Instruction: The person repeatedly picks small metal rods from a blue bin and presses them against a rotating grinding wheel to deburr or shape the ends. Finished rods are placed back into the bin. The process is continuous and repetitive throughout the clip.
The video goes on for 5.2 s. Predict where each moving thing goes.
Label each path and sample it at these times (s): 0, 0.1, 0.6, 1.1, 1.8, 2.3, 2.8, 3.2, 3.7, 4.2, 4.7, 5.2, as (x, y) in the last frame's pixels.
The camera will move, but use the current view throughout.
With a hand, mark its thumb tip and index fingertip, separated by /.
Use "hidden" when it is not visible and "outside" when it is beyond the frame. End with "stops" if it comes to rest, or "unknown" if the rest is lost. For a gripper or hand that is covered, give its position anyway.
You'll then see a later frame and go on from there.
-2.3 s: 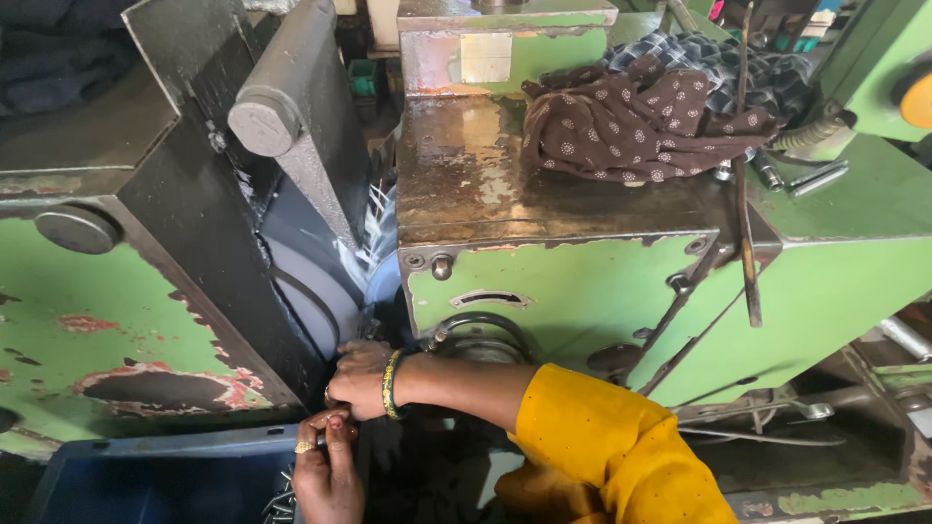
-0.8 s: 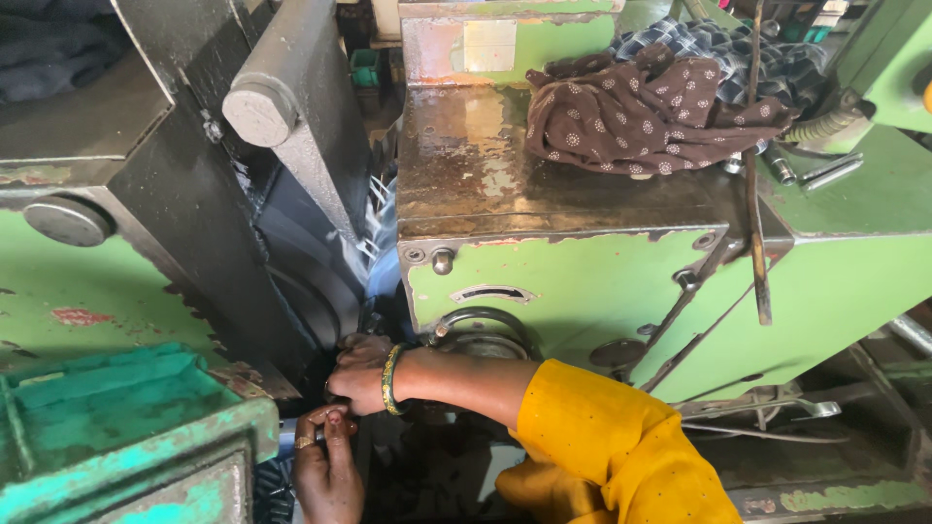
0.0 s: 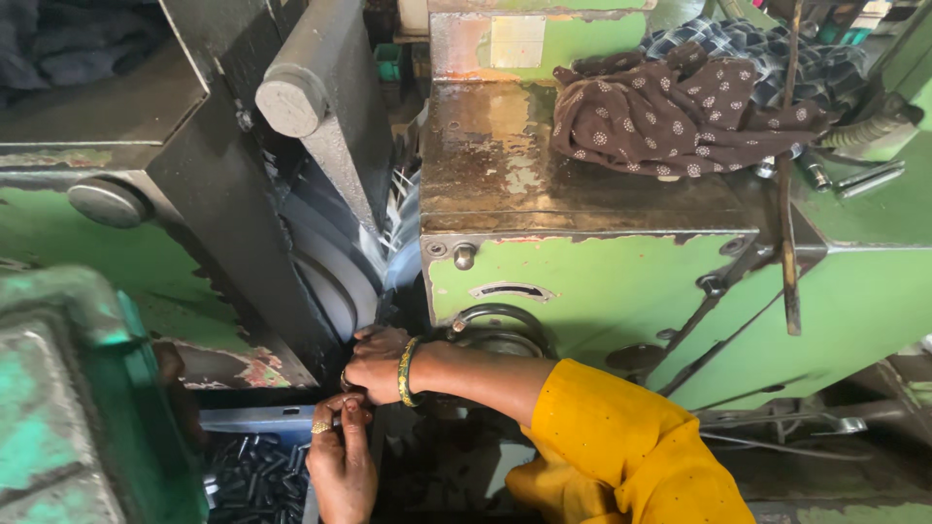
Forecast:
handful of small metal rods: (342, 413) (341, 412) (344, 409) (342, 415) (342, 423) (341, 418) (343, 420) (344, 411) (346, 410) (351, 408) (349, 404) (319, 435)
left hand: (352, 403)/(354, 400) (350, 403)/(354, 399) (352, 402)/(356, 400) (351, 408)/(359, 412) (348, 411)/(354, 408) (347, 407)/(354, 405) (349, 408)/(355, 405) (352, 402)/(358, 399) (354, 403)/(360, 400) (358, 399)/(362, 397) (356, 400)/(364, 391) (319, 428)/(330, 420)
right hand: (369, 395)/(371, 393) (369, 395)/(370, 393) (364, 381)/(355, 365) (544, 453)/(513, 395) outside/(498, 520) outside/(493, 523) outside/(494, 516) outside/(508, 517) outside/(494, 497) outside/(490, 483) outside/(461, 472) (383, 418)/(357, 389)

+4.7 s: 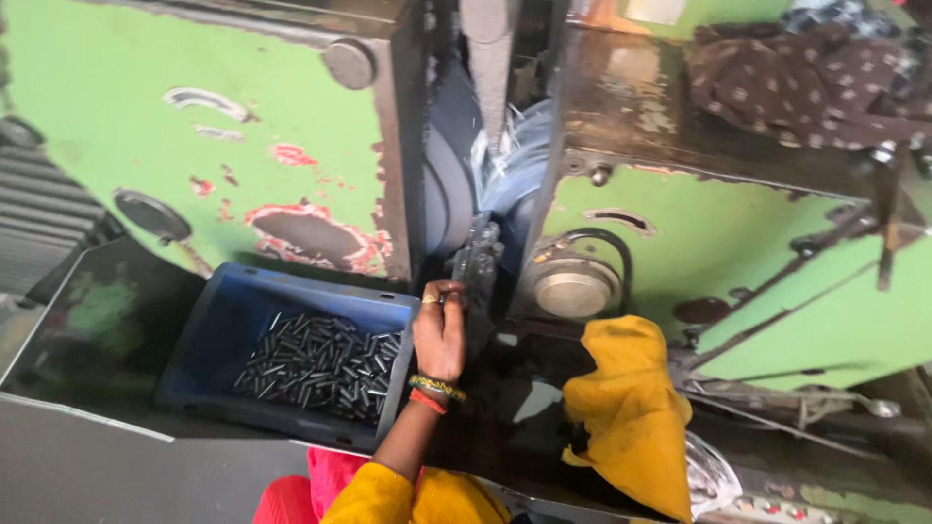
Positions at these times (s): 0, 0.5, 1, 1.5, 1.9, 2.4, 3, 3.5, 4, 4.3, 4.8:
handful of small metal rods: (443, 297) (405, 320) (423, 331) (426, 330) (408, 334) (429, 331) (437, 332) (428, 344) (397, 345) (405, 327) (439, 334)
left hand: (452, 294)/(456, 290) (408, 314)/(415, 311) (447, 332)/(431, 314) (441, 326)/(443, 319) (402, 337)/(409, 311) (427, 338)/(428, 316) (435, 330)/(449, 319) (434, 340)/(444, 336) (386, 331)/(389, 322) (410, 335)/(405, 307) (438, 344)/(434, 330)
right hand: (584, 404)/(569, 356) (491, 305)/(468, 278) (459, 302)/(459, 297) (448, 299)/(445, 295) (452, 314)/(453, 304) (462, 303)/(456, 292) (459, 294)/(455, 292) (447, 299)/(443, 295) (453, 330)/(454, 314) (455, 315)/(456, 307) (458, 303)/(457, 300)

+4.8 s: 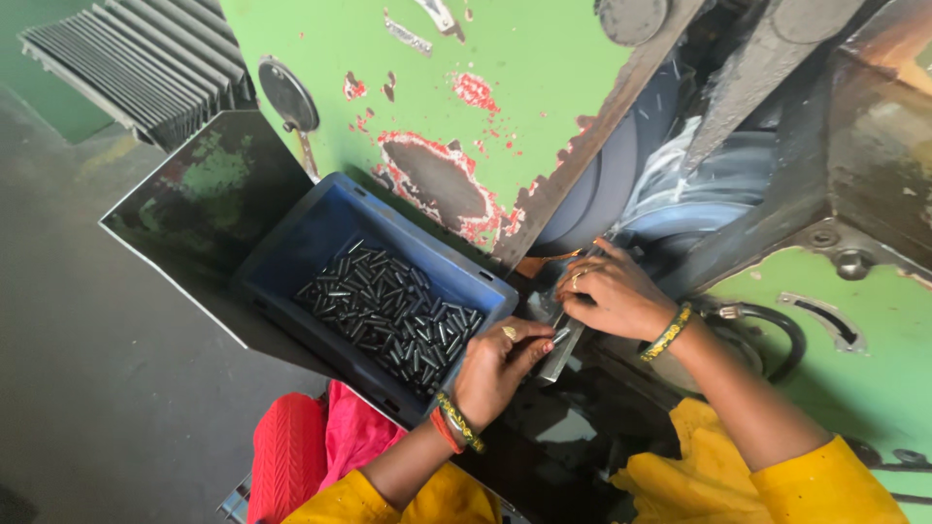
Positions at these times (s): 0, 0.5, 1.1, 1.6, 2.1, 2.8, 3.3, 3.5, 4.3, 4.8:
handful of small metal rods: (553, 336) (533, 326) hidden hidden hidden hidden hidden hidden hidden hidden
handful of small metal rods: hidden hidden hidden hidden (434, 297) (528, 328) (522, 332) (524, 330) (554, 330) (522, 357)
left hand: (549, 347)/(549, 329) (547, 327)/(553, 316) (462, 328)/(420, 284) (434, 313)/(424, 292) (445, 296)/(443, 294) (556, 337)/(550, 323) (521, 317)/(539, 311) (520, 329)/(533, 309) (556, 341)/(553, 324) (540, 363)/(541, 353)
right hand: (568, 306)/(565, 301) (560, 303)/(559, 298) (566, 309)/(568, 303) (569, 308)/(570, 303) (571, 308)/(575, 304) (572, 308)/(573, 298) (566, 328)/(563, 308) (570, 321)/(564, 308) (579, 306)/(577, 300) (581, 296)/(571, 292)

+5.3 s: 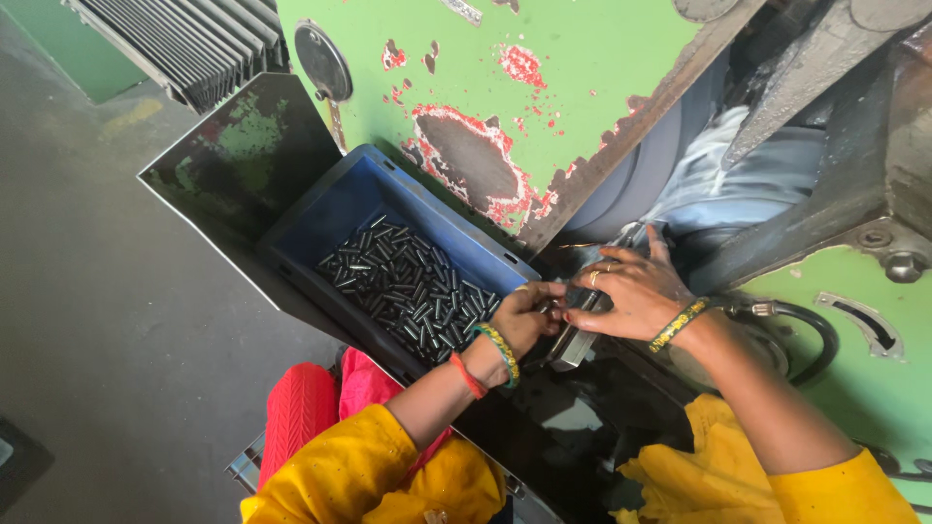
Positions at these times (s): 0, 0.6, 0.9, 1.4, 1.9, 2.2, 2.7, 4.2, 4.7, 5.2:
handful of small metal rods: (548, 304) (543, 332) (557, 316) hidden hidden hidden hidden hidden hidden hidden
handful of small metal rods: hidden hidden hidden hidden hidden hidden (418, 248) (529, 297) (551, 301) (560, 302)
left hand: (553, 320)/(567, 290) (561, 340)/(563, 324) (562, 315)/(570, 312) (534, 267)/(529, 263) (463, 275)/(399, 226) (450, 267)/(417, 232) (434, 251)/(431, 243) (544, 289)/(547, 284) (578, 301)/(570, 300) (575, 315)/(574, 308)
right hand: (576, 323)/(580, 286) (587, 304)/(583, 290) (592, 296)/(589, 290) (591, 307)/(588, 293) (589, 296)/(584, 279) (591, 297)/(585, 280) (588, 295)/(582, 277) (596, 286)/(596, 277) (598, 285)/(598, 277) (597, 279)/(594, 270)

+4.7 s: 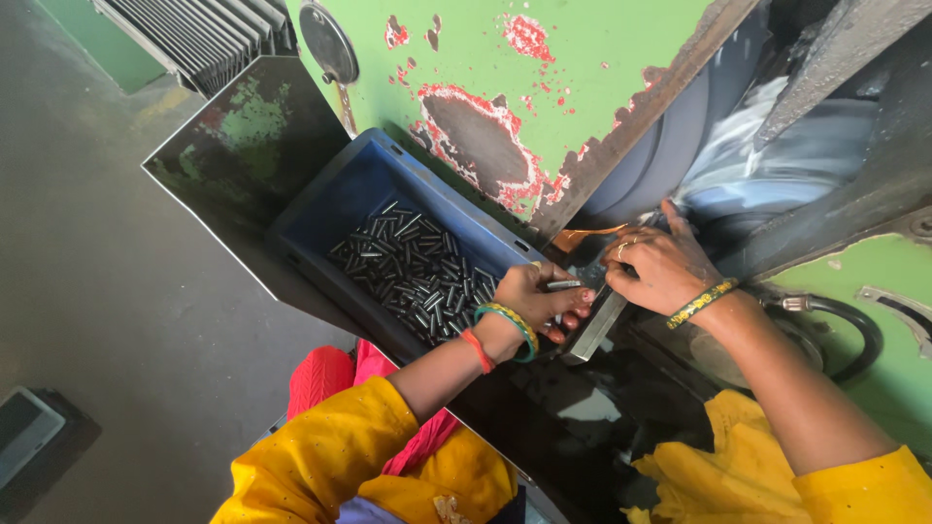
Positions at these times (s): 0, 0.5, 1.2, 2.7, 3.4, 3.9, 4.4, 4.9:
handful of small metal rods: (562, 293) (571, 294) (547, 308) (485, 274) (568, 298) (563, 299) (567, 301) (560, 298)
left hand: (590, 294)/(583, 291) (586, 308)/(586, 301) (559, 292)/(568, 285) (496, 279)/(502, 264) (580, 286)/(591, 292) (558, 297)/(574, 284) (571, 291)/(588, 298) (559, 311)/(575, 274)
right hand: (613, 276)/(614, 268) (612, 270)/(610, 260) (603, 295)/(602, 282) (608, 288)/(601, 279) (619, 273)/(610, 271) (604, 299)/(597, 281) (594, 299)/(597, 271) (604, 298)/(601, 282)

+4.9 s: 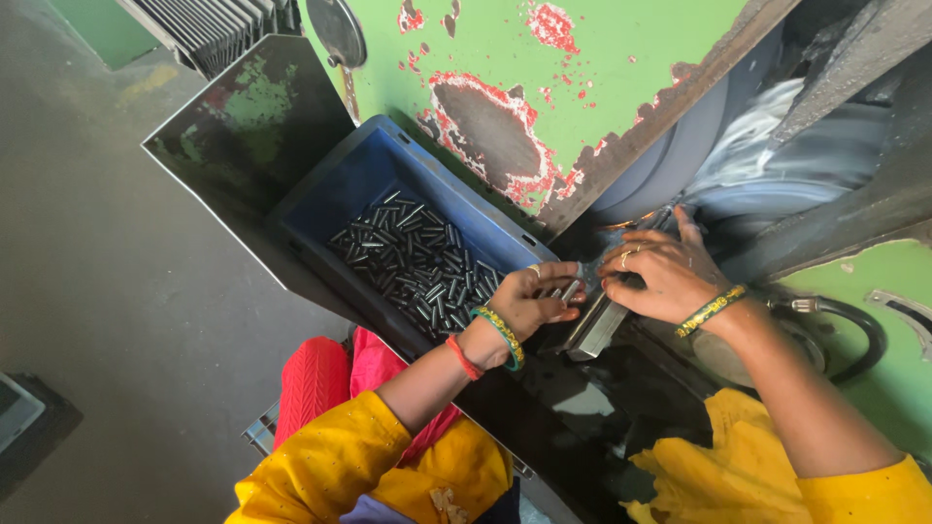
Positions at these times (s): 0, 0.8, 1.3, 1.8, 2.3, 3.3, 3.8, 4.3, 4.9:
handful of small metal rods: (565, 293) (575, 292) (578, 305) (577, 282) (548, 271) hidden hidden hidden hidden
left hand: (564, 305)/(580, 268) (572, 309)/(601, 275) (569, 307)/(578, 295) (574, 275)/(596, 280) (540, 277)/(553, 257) (458, 181)/(458, 168) (411, 233)/(393, 206) (419, 206)/(371, 203) (412, 208)/(390, 198)
right hand: (610, 293)/(605, 277) (602, 299)/(606, 271) (611, 286)/(607, 276) (601, 303)/(604, 279) (612, 284)/(608, 274) (610, 274)/(600, 259) (616, 278)/(603, 263) (614, 270)/(603, 257) (614, 267)/(603, 255)

